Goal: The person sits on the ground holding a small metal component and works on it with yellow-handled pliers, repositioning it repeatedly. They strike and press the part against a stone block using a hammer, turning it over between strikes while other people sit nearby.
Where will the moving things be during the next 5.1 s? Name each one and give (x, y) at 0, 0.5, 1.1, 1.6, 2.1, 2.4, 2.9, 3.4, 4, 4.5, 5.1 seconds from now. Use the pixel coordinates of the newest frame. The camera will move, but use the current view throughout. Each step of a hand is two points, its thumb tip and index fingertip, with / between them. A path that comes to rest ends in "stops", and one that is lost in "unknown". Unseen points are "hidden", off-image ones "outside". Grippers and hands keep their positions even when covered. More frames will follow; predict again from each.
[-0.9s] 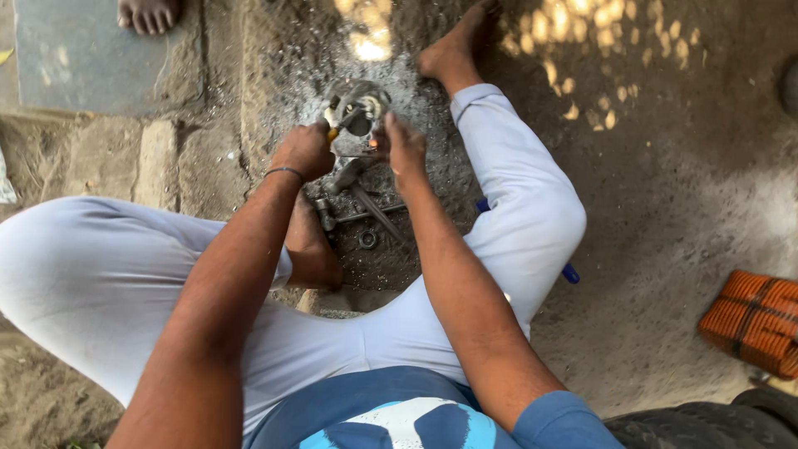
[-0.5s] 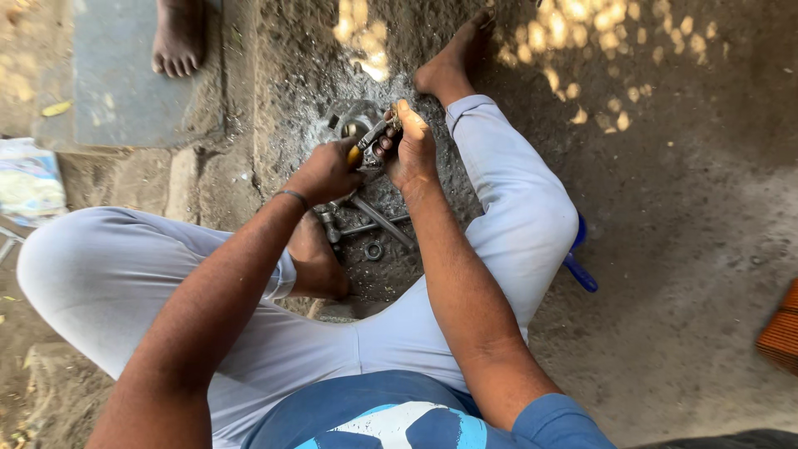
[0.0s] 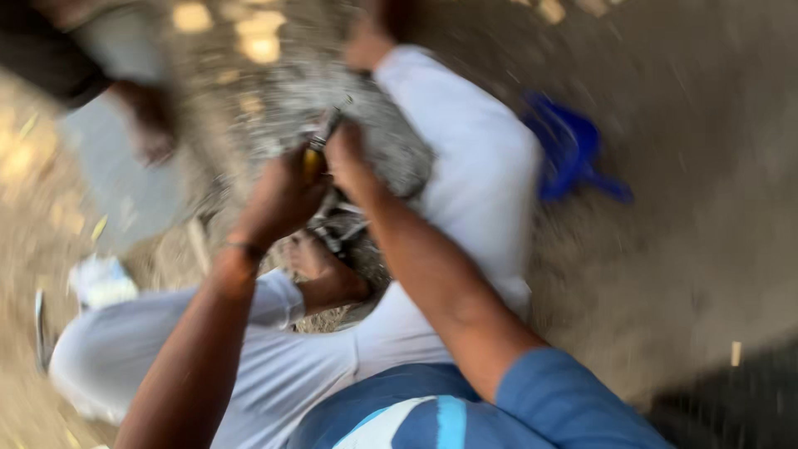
yellow-handled pliers: (317, 147) (552, 145) (219, 163) (228, 150) (207, 157) (249, 169) (262, 131) (246, 146) (251, 149) (259, 143) (254, 153)
small round metal component: hidden hidden hidden (255, 140) (232, 145) (248, 154) (193, 116) (183, 112) (190, 117) (182, 110) (175, 117)
left hand: (331, 177)/(320, 162) (520, 155)/(520, 153) (243, 178)/(242, 172) (257, 162)/(259, 143) (213, 148)/(231, 154) (244, 159)/(249, 152) (187, 129)/(206, 128) (183, 128)/(197, 125) (189, 131)/(183, 125) (182, 131)/(178, 113) (165, 126)/(154, 108)
right hand: (315, 100)/(308, 121) (336, 84)/(323, 109) (306, 96)/(297, 89) (258, 128)/(257, 121) (248, 137)/(245, 143) (261, 144)/(256, 151) (254, 159)/(261, 173) (245, 183)/(251, 182) (248, 188)/(254, 169) (254, 182)/(277, 184) (249, 188)/(256, 168)

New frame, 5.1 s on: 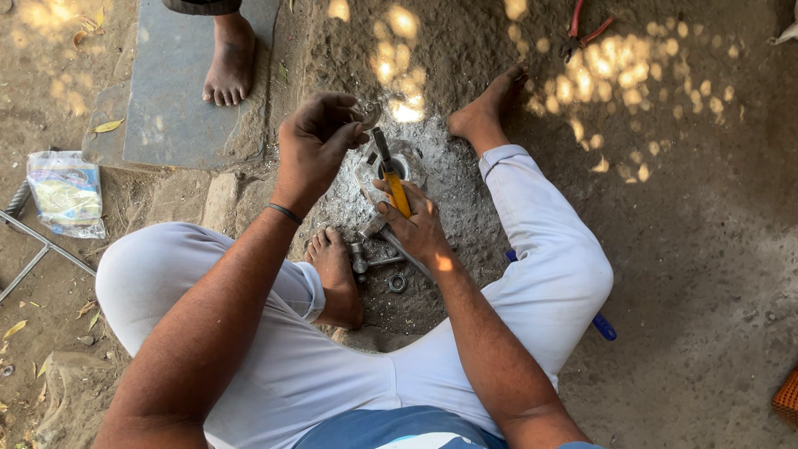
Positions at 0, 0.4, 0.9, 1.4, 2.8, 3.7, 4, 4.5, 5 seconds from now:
yellow-handled pliers: (391, 175) (390, 176) (333, 184) (334, 190) (362, 225) (330, 181) (337, 182) (338, 181) (345, 181)
small round metal component: (368, 120) (375, 126) (373, 160) (367, 179) hidden hidden (362, 161) (365, 162) (369, 165)
left hand: (356, 122)/(354, 104) (367, 132)/(357, 109) (329, 206)/(326, 188) (326, 192)/(320, 191) (381, 232)/(372, 201) (324, 206)/(311, 185) (324, 210)/(315, 190) (327, 204)/(316, 188) (336, 196)/(326, 193)
right hand: (379, 203)/(376, 184) (381, 204)/(376, 211) (353, 250)/(363, 245) (383, 255)/(406, 232) (371, 179)/(350, 192) (378, 247)/(399, 221) (387, 252)/(400, 229) (379, 242)/(391, 234) (377, 237)/(387, 246)

